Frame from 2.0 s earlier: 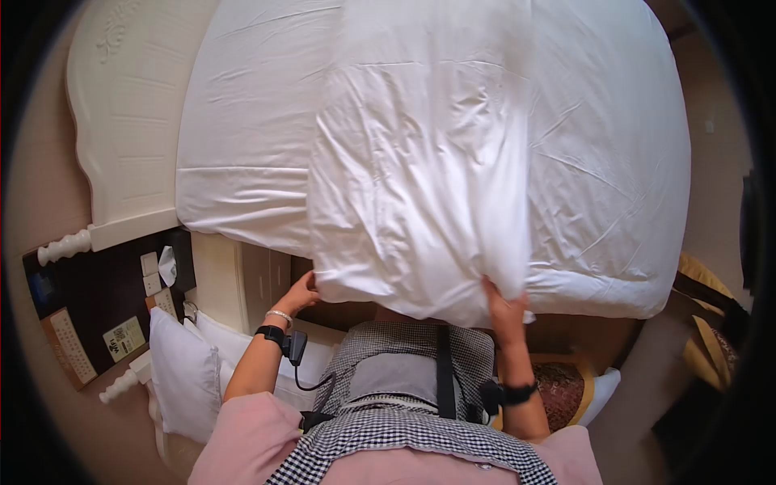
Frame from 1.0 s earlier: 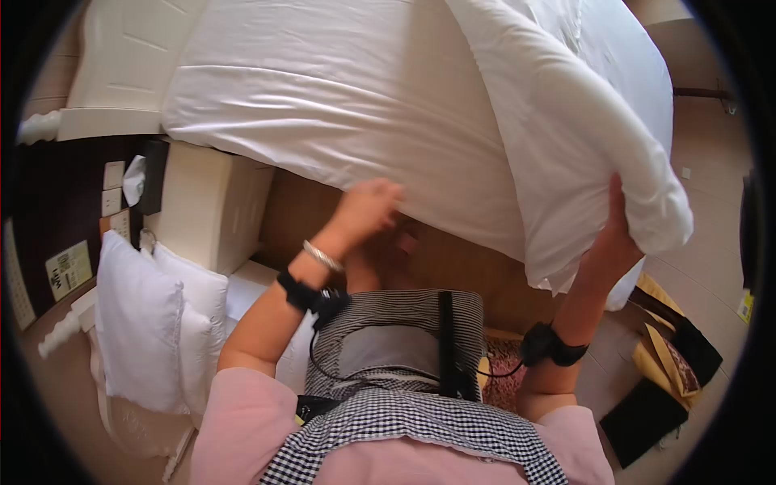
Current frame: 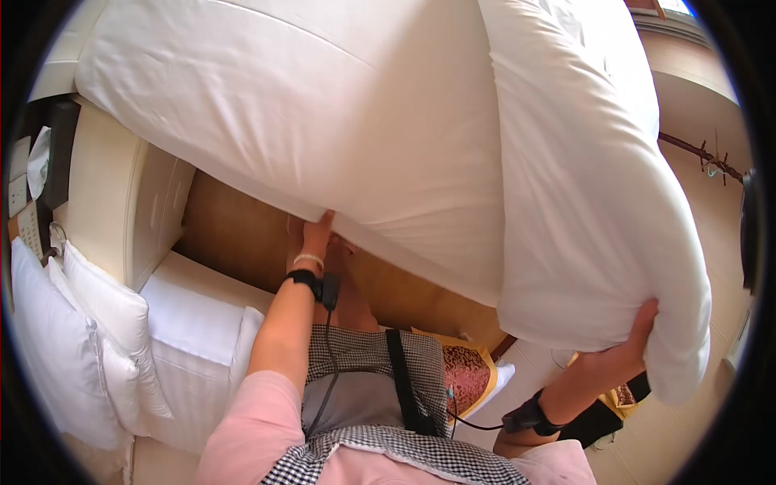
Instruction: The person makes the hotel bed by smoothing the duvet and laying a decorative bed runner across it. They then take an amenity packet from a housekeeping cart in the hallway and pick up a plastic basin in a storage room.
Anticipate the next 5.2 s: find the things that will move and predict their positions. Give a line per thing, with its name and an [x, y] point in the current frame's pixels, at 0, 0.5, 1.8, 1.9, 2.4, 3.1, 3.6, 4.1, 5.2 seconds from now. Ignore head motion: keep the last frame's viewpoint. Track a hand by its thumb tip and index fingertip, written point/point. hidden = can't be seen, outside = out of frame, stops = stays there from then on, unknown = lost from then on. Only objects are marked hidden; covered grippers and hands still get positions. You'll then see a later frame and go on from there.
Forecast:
white duvet: [588, 158] [543, 166] [597, 185] [594, 189] [555, 166] [538, 144] [586, 156] [583, 158] [554, 147]
left hand: [331, 214]/[328, 212] [258, 212]/[284, 210] [341, 209]/[298, 178] [357, 216]/[317, 184] [246, 207]/[240, 208] [259, 227]/[253, 223] [534, 252]/[521, 243] [570, 273]/[563, 273] [256, 231]/[253, 239]
right hand: [639, 304]/[653, 291] [468, 293]/[472, 285] [544, 316]/[542, 310] [539, 312]/[537, 308] [470, 308]/[463, 297] [452, 305]/[455, 303] [592, 230]/[605, 227] [532, 173]/[524, 156] [465, 320]/[454, 306]

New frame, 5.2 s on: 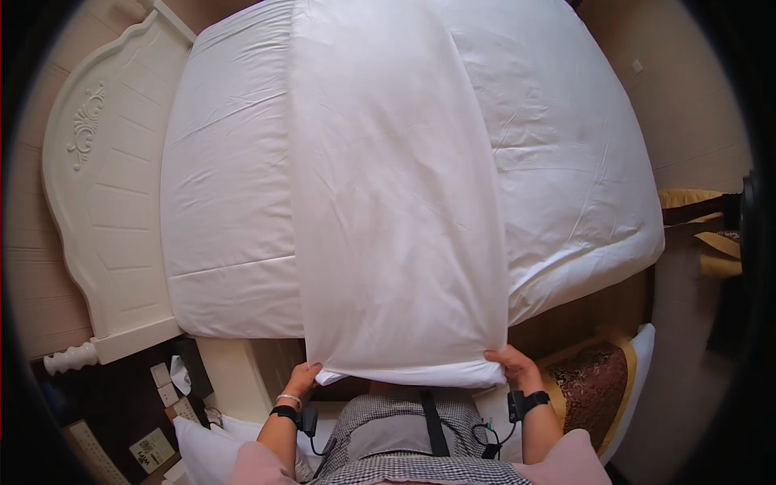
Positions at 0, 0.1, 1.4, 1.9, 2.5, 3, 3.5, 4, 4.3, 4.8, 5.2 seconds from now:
white duvet: [467, 170] [460, 155] [476, 103] stops
gold and maroon bed runner: [723, 239] [723, 239] [723, 239] [723, 239] [723, 239] [723, 239] hidden hidden [723, 121] [700, 58] [671, 9]
left hand: [324, 364]/[326, 368] [326, 361]/[326, 361] [385, 273]/[374, 238] [406, 310]/[403, 310] [661, 234]/[654, 225] [745, 209]/[744, 203] unknown
right hand: [485, 350]/[480, 343] [475, 341]/[477, 335] [536, 448]/[532, 448] [528, 462]/[524, 463] [689, 367]/[686, 368] unknown

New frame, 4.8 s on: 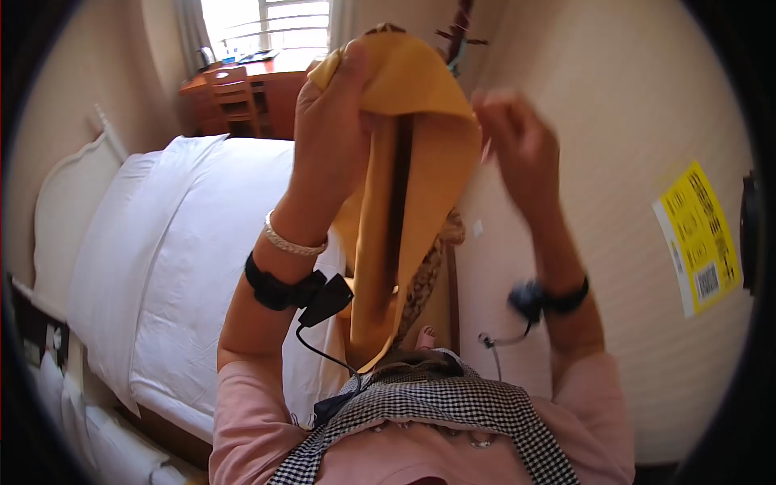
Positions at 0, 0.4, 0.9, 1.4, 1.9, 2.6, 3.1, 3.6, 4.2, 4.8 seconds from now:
gold and maroon bed runner: [400, 194] [344, 126] [366, 148] [406, 163] [363, 176] [303, 322] [310, 252] [198, 152] [223, 196] [225, 212]
left hand: [366, 46]/[397, 50] outside [354, 104]/[308, 87] [371, 129]/[375, 141] [246, 193]/[254, 192] unknown
right hand: [466, 115]/[479, 111] [440, 102]/[428, 111] [437, 13]/[437, 13] [426, 23]/[419, 20] [405, 27]/[409, 27] [391, 162]/[390, 165] [358, 79]/[355, 79] [286, 29]/[287, 31] [290, 105]/[292, 107] [296, 123]/[299, 124]

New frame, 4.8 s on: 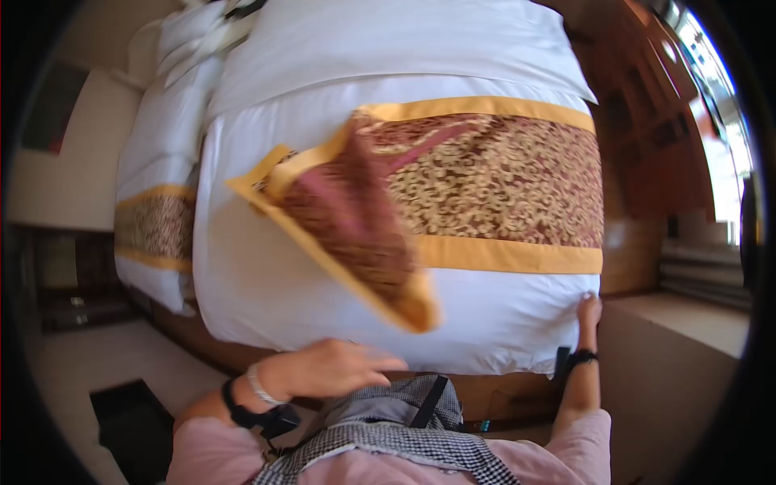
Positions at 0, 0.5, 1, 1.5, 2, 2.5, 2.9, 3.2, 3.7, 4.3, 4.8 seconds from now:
gold and maroon bed runner: [436, 188] [436, 188] [436, 188] [407, 197] [285, 220] [307, 214] [290, 216] [254, 213] [264, 198] [259, 195] [274, 193]
left hand: [371, 370]/[385, 359] [185, 370]/[186, 362] [166, 350]/[169, 346] [153, 304]/[156, 302] [156, 260]/[160, 260] [178, 205]/[183, 199] [207, 183]/[214, 176] [161, 198]/[169, 199] [170, 176]/[175, 175] [162, 176]/[167, 175] [179, 168]/[184, 162]
right hand: [581, 296]/[584, 295] [305, 284]/[305, 286] [293, 232]/[296, 242] [243, 218]/[250, 210] [192, 299]/[196, 298] [209, 279]/[215, 280] [163, 272]/[173, 266] [145, 266]/[154, 261] [170, 257]/[173, 256] [174, 257]/[176, 256] [182, 263]/[184, 263]

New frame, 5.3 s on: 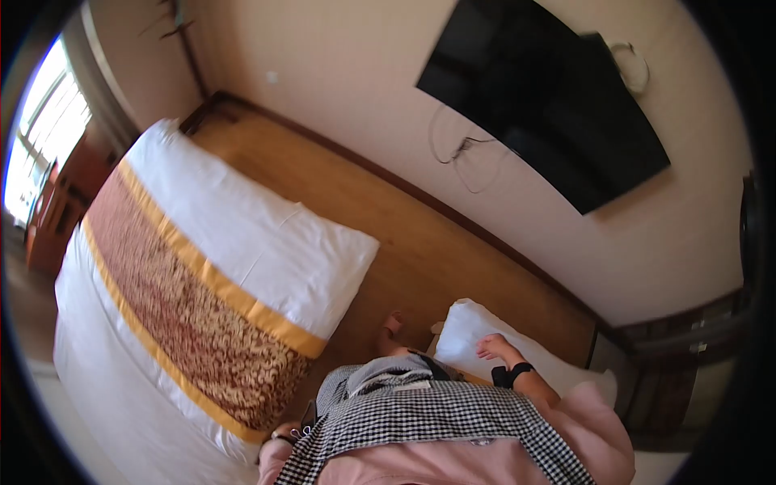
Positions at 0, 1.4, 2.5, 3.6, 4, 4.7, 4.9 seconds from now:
left hand: [311, 426]/[304, 421] [250, 434]/[241, 436] [253, 357]/[253, 361] [237, 222]/[233, 231] [204, 186]/[198, 197] [187, 164]/[191, 170] [166, 159]/[169, 167]
right hand: [479, 345]/[478, 348] [455, 322]/[454, 325] [415, 231]/[411, 230] outside [260, 40]/[255, 44] [170, 68]/[171, 73] [161, 76]/[161, 80]

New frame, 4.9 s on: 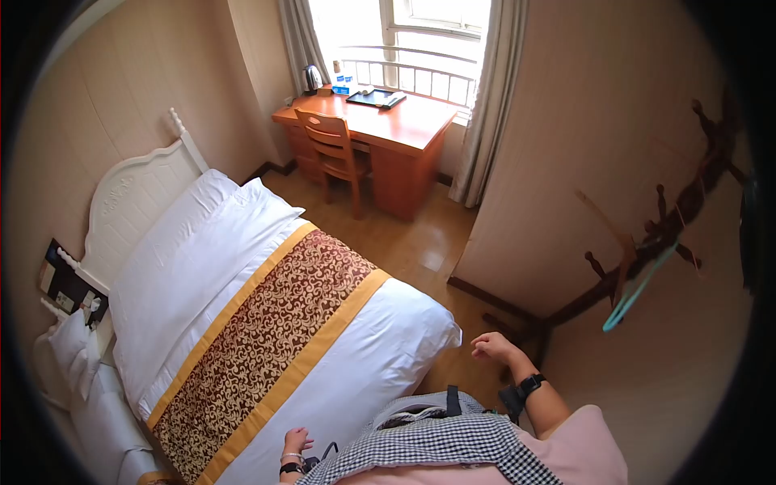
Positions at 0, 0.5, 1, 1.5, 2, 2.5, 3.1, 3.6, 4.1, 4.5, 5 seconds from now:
left hand: [305, 431]/[305, 430] [340, 468]/[335, 469] outside unknown
right hand: [477, 347]/[472, 347] [485, 324]/[486, 327] [408, 329]/[413, 335] [317, 425]/[322, 424] outside outside unknown

